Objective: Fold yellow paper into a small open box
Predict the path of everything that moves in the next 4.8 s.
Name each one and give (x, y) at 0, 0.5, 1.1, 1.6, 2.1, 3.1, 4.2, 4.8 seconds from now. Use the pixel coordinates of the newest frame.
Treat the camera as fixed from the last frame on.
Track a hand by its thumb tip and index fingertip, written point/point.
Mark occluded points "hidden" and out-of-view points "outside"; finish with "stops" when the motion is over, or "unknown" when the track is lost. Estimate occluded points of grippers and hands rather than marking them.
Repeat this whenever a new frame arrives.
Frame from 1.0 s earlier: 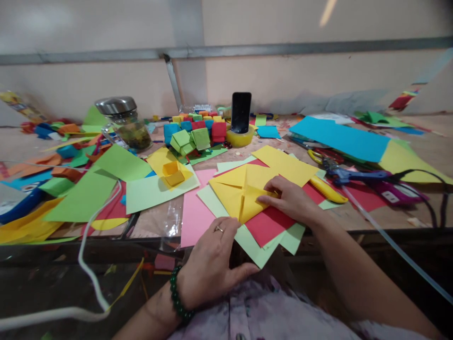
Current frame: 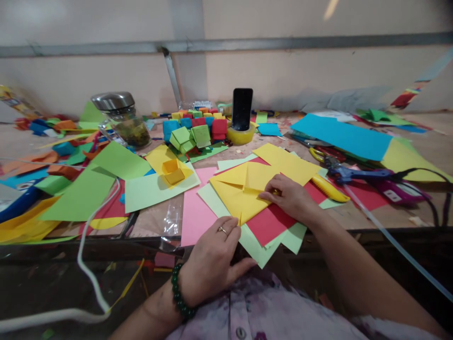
folded yellow paper square: (244, 189) (244, 189) (245, 188) (245, 188) (246, 188) (248, 189) (254, 189) (259, 197)
left hand: (256, 261)/(244, 233) (257, 260)/(248, 219) (259, 262)/(248, 227) (257, 259)/(248, 230) (263, 258)/(249, 233) (264, 252)/(255, 234) (249, 224)/(247, 213) (227, 206)/(241, 203)
right hand: (259, 193)/(268, 197) (259, 194)/(268, 197) (260, 193)/(269, 197) (260, 194)/(269, 197) (261, 194)/(267, 192) (256, 231)/(250, 226) (287, 203)/(282, 207) (298, 221)/(283, 217)

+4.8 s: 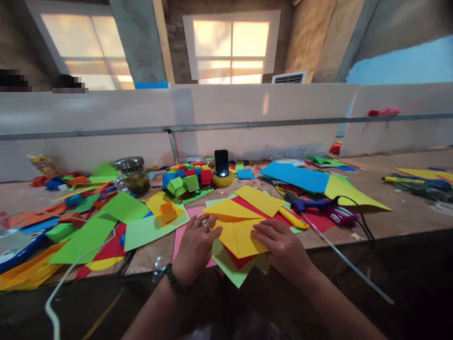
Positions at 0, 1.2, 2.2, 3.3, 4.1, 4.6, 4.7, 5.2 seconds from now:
left hand: (210, 234)/(221, 232) (213, 245)/(211, 232) (207, 241)/(205, 223) (208, 242)/(207, 229) (207, 243)/(204, 225) (208, 241)/(207, 230) (206, 239)/(207, 228) (205, 246)/(205, 220)
right hand: (262, 242)/(251, 239) (221, 250)/(223, 251) (210, 241)/(206, 233) (216, 255)/(215, 250) (214, 255)/(213, 251) (215, 253)/(212, 245) (211, 245)/(208, 239) (210, 243)/(206, 235)

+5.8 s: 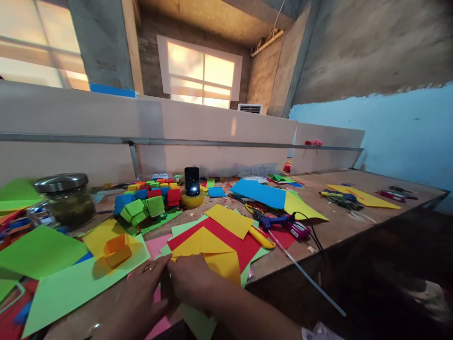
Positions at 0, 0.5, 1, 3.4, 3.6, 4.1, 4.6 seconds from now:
left hand: (169, 289)/(174, 264) (168, 289)/(171, 254) (173, 288)/(172, 261) (194, 308)/(198, 281) (192, 310)/(197, 283) (197, 309)/(197, 280) (193, 311)/(201, 286)
right hand: (175, 282)/(171, 273) (174, 283)/(170, 275) (185, 299)/(183, 298) unknown

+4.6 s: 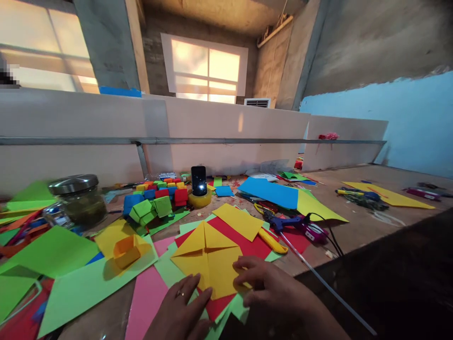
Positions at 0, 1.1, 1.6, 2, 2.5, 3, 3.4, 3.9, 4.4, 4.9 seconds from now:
left hand: (202, 317)/(210, 291) (206, 324)/(207, 292) (206, 330)/(206, 293) (205, 331)/(205, 298) (204, 333)/(203, 297) (203, 331)/(205, 298) (203, 333)/(206, 295) (203, 336)/(206, 296) (205, 339)/(207, 295) (208, 327)/(204, 312)
right hand: (243, 306)/(234, 286) (245, 290)/(225, 280) (239, 266)/(232, 271) (215, 253)/(227, 253) (212, 253)/(223, 252) stops

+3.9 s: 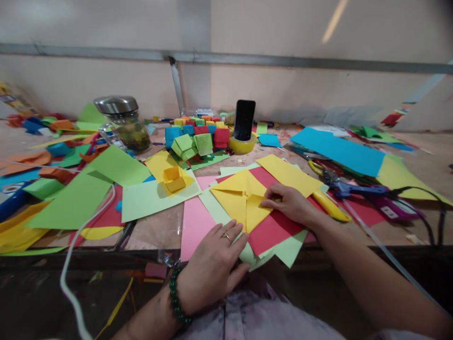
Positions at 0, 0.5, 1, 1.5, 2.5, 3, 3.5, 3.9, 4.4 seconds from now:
left hand: (247, 265)/(250, 237) (249, 268)/(252, 237) (254, 262)/(249, 249) (288, 272)/(258, 240) (275, 264)/(259, 240) (275, 263)/(263, 227) (277, 269)/(260, 225) (285, 272)/(263, 225) (288, 268)/(265, 221)
right hand: (259, 203)/(268, 203) (258, 202)/(267, 203) (257, 203)/(267, 202) (257, 203)/(265, 199) (279, 217)/(272, 217) (282, 217)/(272, 211) (284, 218)/(273, 210) (274, 220)/(270, 210) (285, 209)/(287, 209)

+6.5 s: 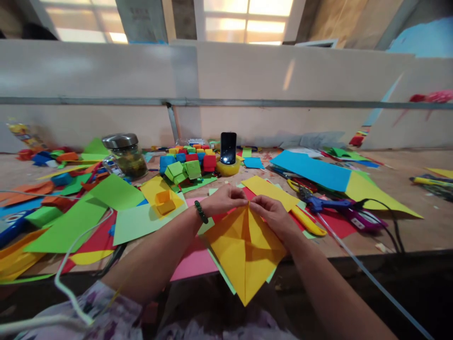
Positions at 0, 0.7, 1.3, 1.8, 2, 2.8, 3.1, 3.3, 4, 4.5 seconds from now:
folded yellow paper square: (246, 244) (246, 246) (245, 247) (239, 241) (239, 242) (239, 245) (238, 245) (236, 246) (239, 232) (242, 245)
left hand: (254, 203)/(245, 207) (256, 205)/(248, 209) (251, 205)/(246, 209) (248, 202)/(241, 205) (248, 202)/(241, 206) (244, 203)/(238, 209) (244, 204)/(238, 210) (248, 206)/(241, 212) (248, 204)/(235, 208) (251, 228)/(244, 218)
right hand: (249, 204)/(249, 208) (249, 206)/(252, 213) (248, 208)/(249, 214) (246, 212)/(251, 219) (246, 212)/(250, 220) (246, 214)/(250, 222) (245, 217)/(249, 222) (244, 217)/(249, 224) (253, 202)/(251, 210) (270, 230)/(272, 209)

